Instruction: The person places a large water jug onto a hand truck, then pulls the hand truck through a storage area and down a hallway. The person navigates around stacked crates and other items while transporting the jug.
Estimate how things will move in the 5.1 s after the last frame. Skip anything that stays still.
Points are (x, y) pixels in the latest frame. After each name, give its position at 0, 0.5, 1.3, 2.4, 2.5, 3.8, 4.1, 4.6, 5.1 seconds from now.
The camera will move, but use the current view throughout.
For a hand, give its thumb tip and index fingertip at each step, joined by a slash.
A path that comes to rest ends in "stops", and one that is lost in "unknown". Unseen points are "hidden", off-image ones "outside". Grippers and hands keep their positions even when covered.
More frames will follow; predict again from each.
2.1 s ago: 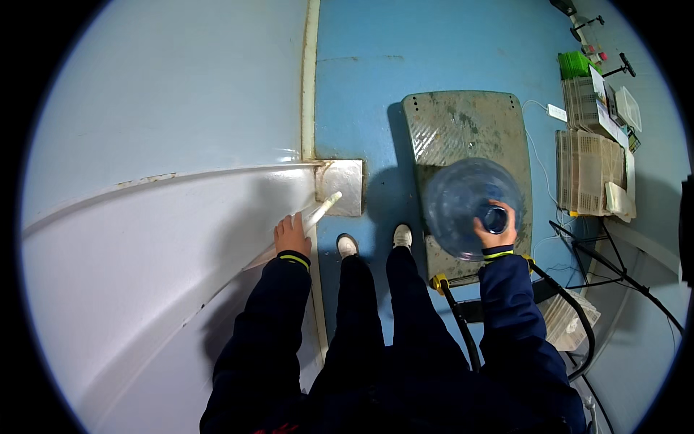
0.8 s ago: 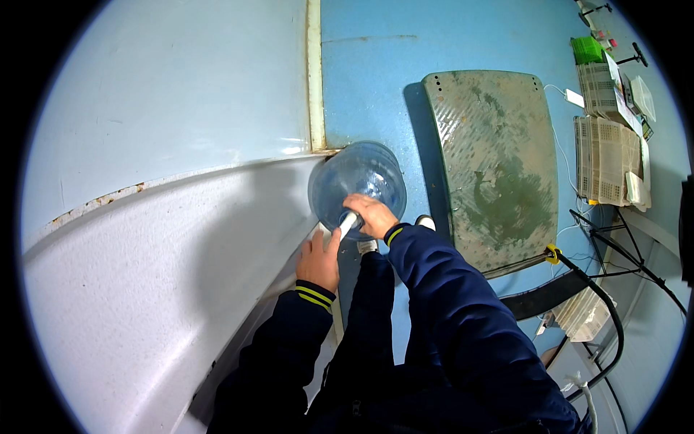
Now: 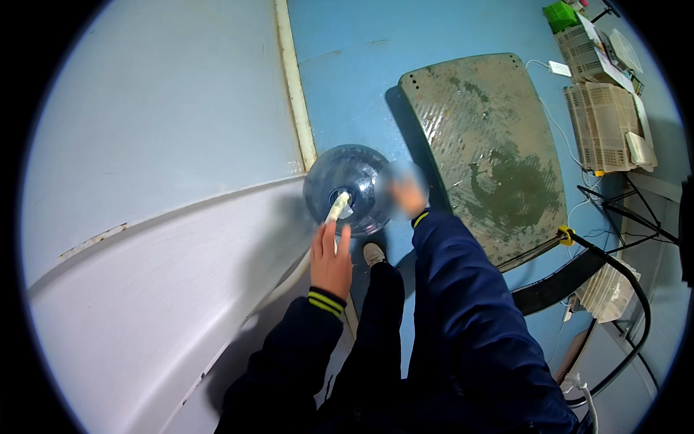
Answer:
large blue translucent water jug: (348, 189) (336, 198) (349, 200) (349, 200) (349, 200) hidden hidden hidden hidden
white hose: (312, 252) (298, 281) (276, 326) (276, 326) (276, 326) hidden hidden hidden hidden
gray-green platform hand truck with black handle: (493, 161) (493, 161) (493, 161) (505, 166) (504, 162) (438, 4) outside outside outside
left hand: (344, 255)/(346, 228) (339, 214)/(340, 203) (416, 303)/(428, 277) (501, 363)/(512, 331) (511, 365)/(526, 333) outside outside unknown
right hand: (389, 189)/(387, 178) (373, 199)/(376, 211) (584, 305)/(587, 291) (592, 298)/(585, 304) (591, 294)/(583, 300) (567, 20)/(572, 6) outside unknown

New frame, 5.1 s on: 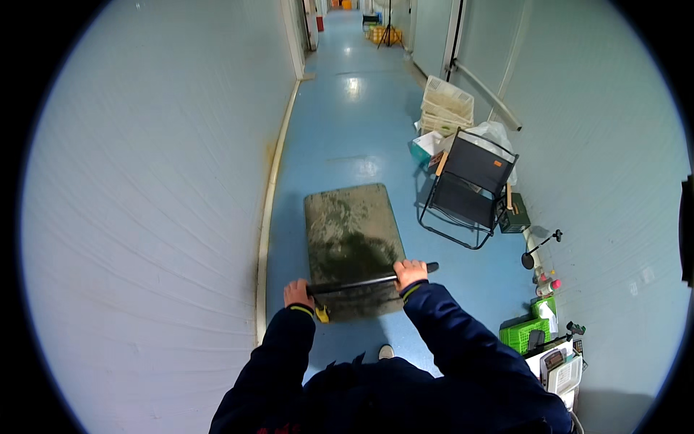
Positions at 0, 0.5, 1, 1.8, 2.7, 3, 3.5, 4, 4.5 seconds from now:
gray-green platform hand truck with black handle: (354, 250) (334, 168) (331, 118) (340, 76) (336, 51) (337, 44) (340, 38) (339, 31) (340, 28)
left hand: (306, 294)/(305, 285) (287, 186)/(288, 178) (288, 127)/(287, 122) (311, 78)/(310, 74) (313, 49)/(313, 48) (315, 42)/(314, 40) (321, 35)/(321, 34) (326, 28)/(325, 27) (328, 26)/(327, 25)
right hand: (397, 279)/(399, 270) (360, 172)/(361, 165) (339, 115)/(341, 109) (352, 74)/(353, 71) (343, 42)/(342, 40) (340, 36)/(340, 34) (344, 29)/(344, 27) (346, 24)/(346, 23) (345, 21)/(346, 20)

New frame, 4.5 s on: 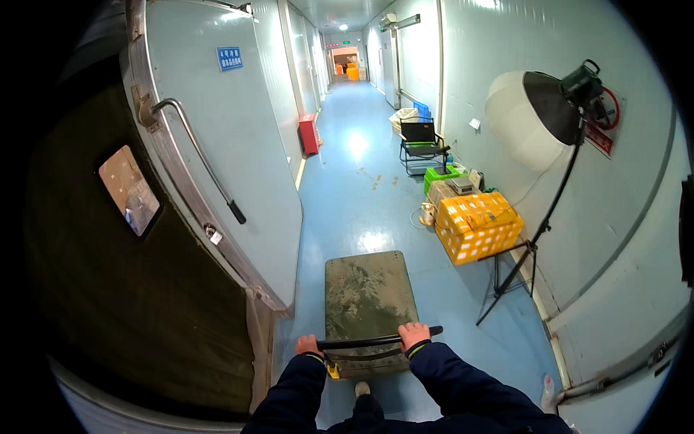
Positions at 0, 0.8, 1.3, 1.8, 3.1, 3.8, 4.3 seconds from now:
gray-green platform hand truck with black handle: (370, 311) (356, 193) (349, 155) (349, 132) (349, 100) (351, 94) (351, 90)
left hand: (321, 348)/(315, 343) (321, 216)/(318, 211) (323, 171)/(323, 167) (327, 145)/(326, 142) (336, 109)/(336, 107) (337, 101)/(336, 99) (342, 96)/(340, 93)
right hand: (402, 341)/(403, 332) (375, 210)/(375, 207) (367, 163)/(366, 159) (361, 136)/(361, 134) (357, 104)/(357, 101) (355, 95)/(355, 95) (355, 92)/(354, 91)

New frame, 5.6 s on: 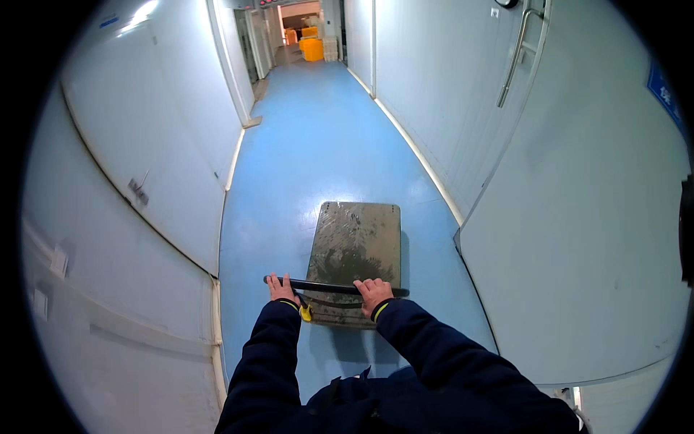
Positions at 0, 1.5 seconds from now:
gray-green platform hand truck with black handle: (355, 258) (375, 116)
left hand: (294, 299)/(283, 275) (343, 136)/(340, 124)
right hand: (364, 303)/(355, 281) (384, 131)/(380, 121)

